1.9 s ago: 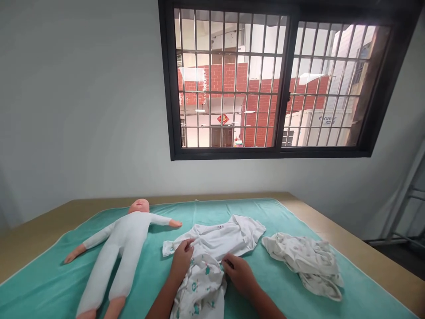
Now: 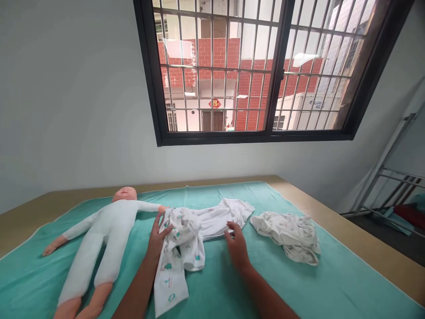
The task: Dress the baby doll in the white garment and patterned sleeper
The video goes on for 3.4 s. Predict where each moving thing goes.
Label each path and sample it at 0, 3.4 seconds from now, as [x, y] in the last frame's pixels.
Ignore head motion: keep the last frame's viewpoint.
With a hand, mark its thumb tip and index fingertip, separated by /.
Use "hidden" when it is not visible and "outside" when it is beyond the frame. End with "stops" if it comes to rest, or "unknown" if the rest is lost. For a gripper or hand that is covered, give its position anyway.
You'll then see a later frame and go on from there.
patterned long-sleeve sleeper top: [288, 232] [297, 223]
left hand: [175, 224]/[167, 210] [160, 310]/[161, 286]
right hand: [227, 230]/[227, 224] [296, 181]/[290, 178]

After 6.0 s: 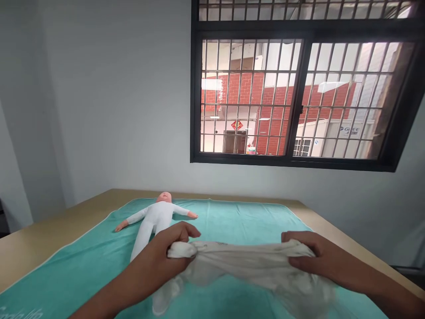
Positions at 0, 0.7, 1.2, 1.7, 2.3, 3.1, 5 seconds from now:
patterned long-sleeve sleeper top: [246, 266] [237, 289] [228, 265] [223, 242] [225, 238] [225, 241] [222, 246]
left hand: [194, 252]/[186, 256] [174, 261]/[170, 271] [196, 239]/[197, 247] [200, 220]/[199, 226] [210, 256]/[213, 251] [207, 253]/[207, 258] [211, 261]/[217, 252]
right hand: [290, 261]/[292, 263] [306, 291]/[293, 278] [261, 243]/[262, 251] [245, 224]/[247, 226] [246, 255]/[243, 245] [247, 256]/[247, 261] unknown

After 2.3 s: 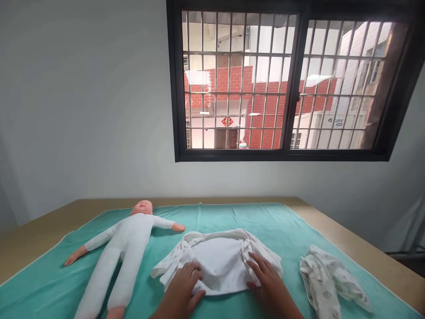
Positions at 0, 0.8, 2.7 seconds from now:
patterned long-sleeve sleeper top: [219, 261] [219, 266] [215, 273]
left hand: [199, 292]/[203, 284] [195, 289]/[196, 295] [202, 298]/[209, 283]
right hand: [249, 281]/[244, 266] [250, 285]/[250, 292] unknown

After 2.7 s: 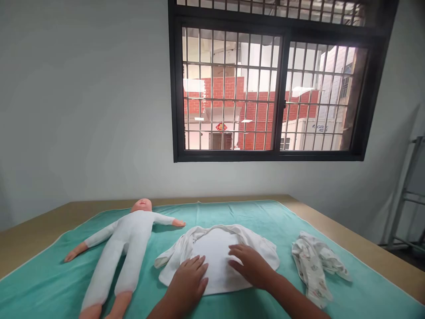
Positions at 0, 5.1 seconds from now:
baby doll: [133, 231] [235, 245]
patterned long-sleeve sleeper top: [216, 257] [200, 264]
left hand: [205, 280]/[211, 267] [197, 242]/[200, 240]

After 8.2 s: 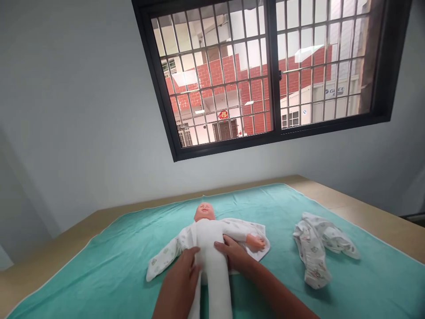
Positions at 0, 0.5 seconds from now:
patterned long-sleeve sleeper top: [189, 246] [217, 245]
left hand: [203, 268]/[202, 251] [228, 235]/[233, 228]

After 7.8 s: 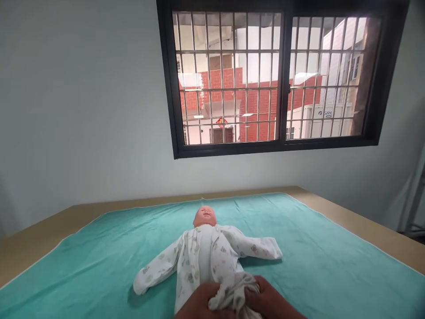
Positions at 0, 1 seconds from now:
patterned sleeper pants: [235, 294] outside
left hand: outside/[239, 308] [223, 315]/[237, 296]
right hand: [239, 301]/[229, 307] outside

